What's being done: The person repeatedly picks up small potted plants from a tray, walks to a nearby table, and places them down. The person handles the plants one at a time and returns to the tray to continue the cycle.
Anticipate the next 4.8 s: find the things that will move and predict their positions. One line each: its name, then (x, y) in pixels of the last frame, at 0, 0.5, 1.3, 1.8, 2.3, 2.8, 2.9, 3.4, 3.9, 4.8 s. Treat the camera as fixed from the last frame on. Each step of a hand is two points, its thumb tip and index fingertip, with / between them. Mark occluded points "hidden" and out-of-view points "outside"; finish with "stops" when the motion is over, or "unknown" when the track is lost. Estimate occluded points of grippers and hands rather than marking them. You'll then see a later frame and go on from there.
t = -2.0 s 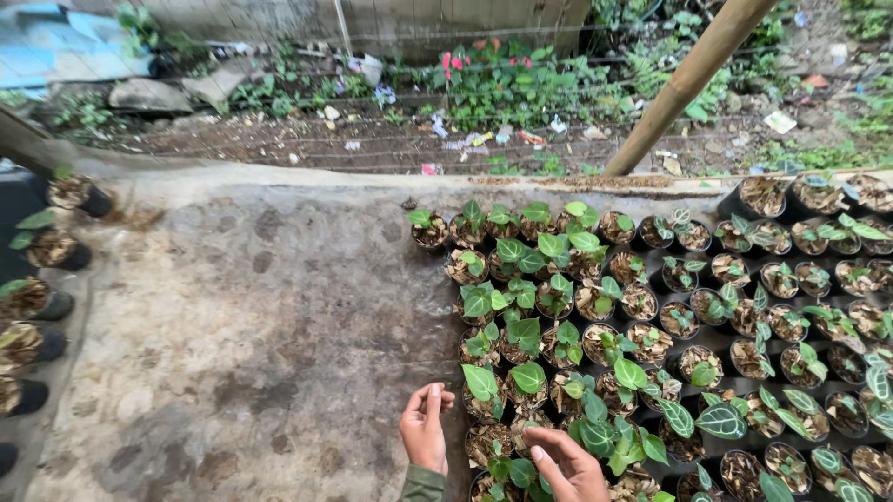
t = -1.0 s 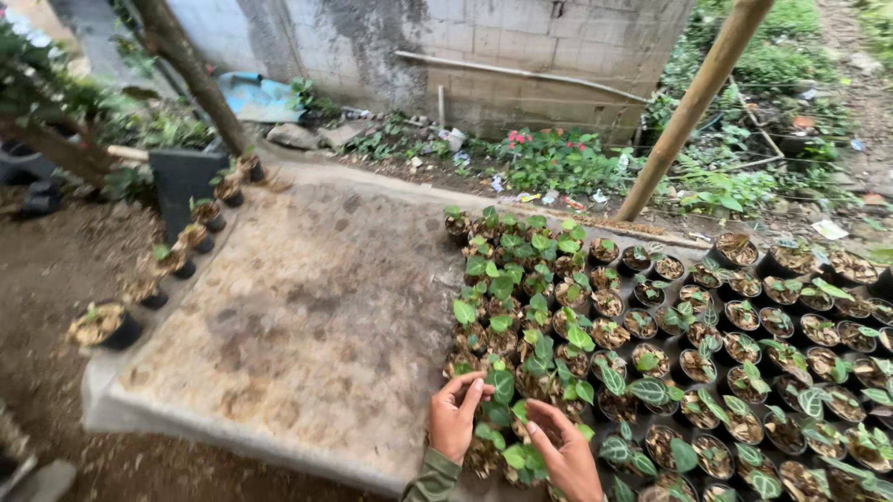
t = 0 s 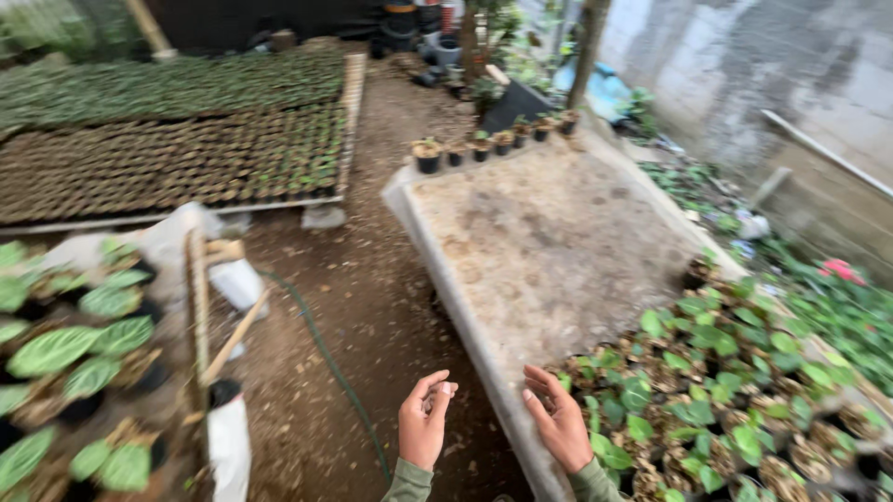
left hand: (446, 386)/(447, 374) outside outside outside outside outside outside outside outside outside
right hand: (525, 395)/(527, 367) (415, 473)/(418, 425) outside outside outside outside outside outside outside outside

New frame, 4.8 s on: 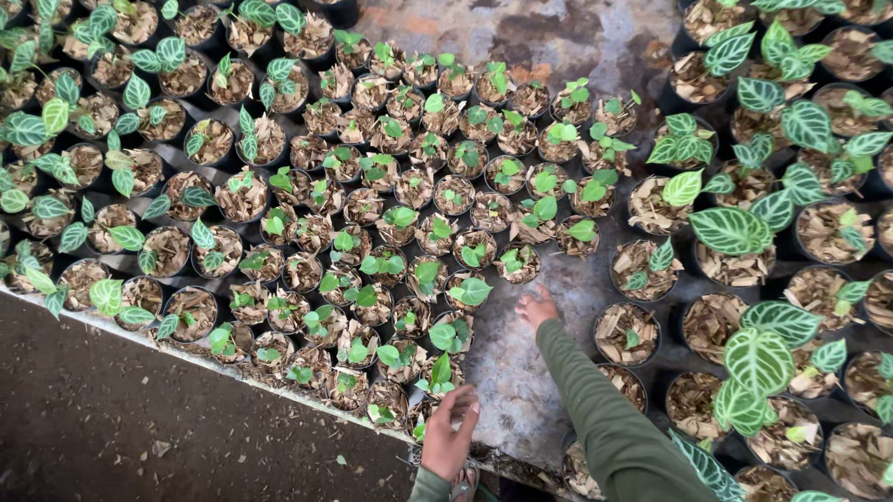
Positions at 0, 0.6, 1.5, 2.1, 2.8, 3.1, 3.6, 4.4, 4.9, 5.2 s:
small black pot with green seedling: (518, 264) (519, 271) (568, 361) (632, 501) outside outside outside outside outside outside
left hand: (476, 408)/(470, 386) (468, 403)/(464, 384) (499, 433)/(496, 409) outside/(552, 472) outside outside outside outside outside outside
right hand: (521, 292)/(533, 278) (530, 288)/(541, 278) (582, 365)/(588, 347) (637, 473)/(645, 445) outside outside outside outside outside outside

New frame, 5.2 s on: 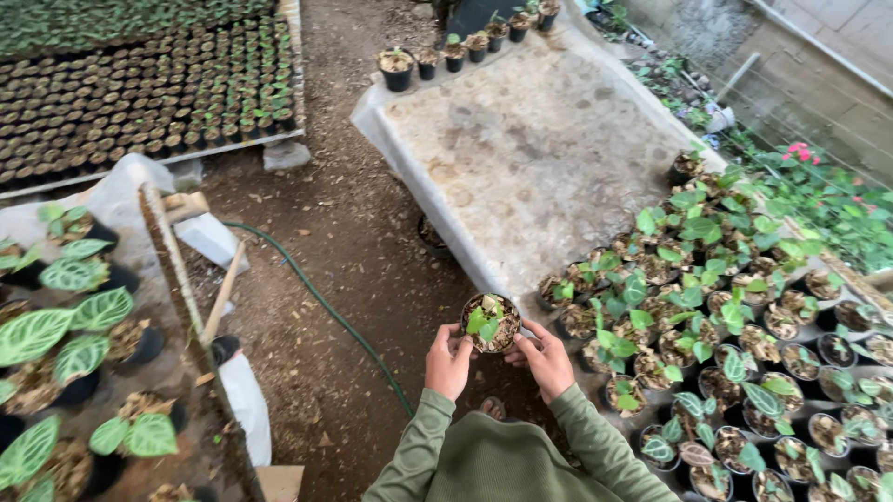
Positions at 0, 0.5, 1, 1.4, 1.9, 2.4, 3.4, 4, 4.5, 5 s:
small black pot with green seedling: (490, 323) (545, 304) (572, 278) (589, 237) (606, 205) (627, 178) (646, 176) stops
left hand: (469, 337)/(464, 328) (534, 302)/(531, 298) (563, 265)/(561, 261) (582, 206)/(580, 204) (604, 170)/(601, 168) (632, 151)/(628, 148) (654, 155)/(647, 154) (635, 164)/(634, 170) (666, 137)/(666, 142) (663, 151)/(662, 156)
right hand: (518, 337)/(515, 320) (586, 312)/(587, 296) (635, 293)/(630, 284) (661, 233)/(652, 233) (677, 190)/(673, 189) (698, 186)/(695, 184) (683, 212)/(679, 212) (693, 184)/(683, 182) (696, 168)/(693, 167) (695, 176)/(693, 171)

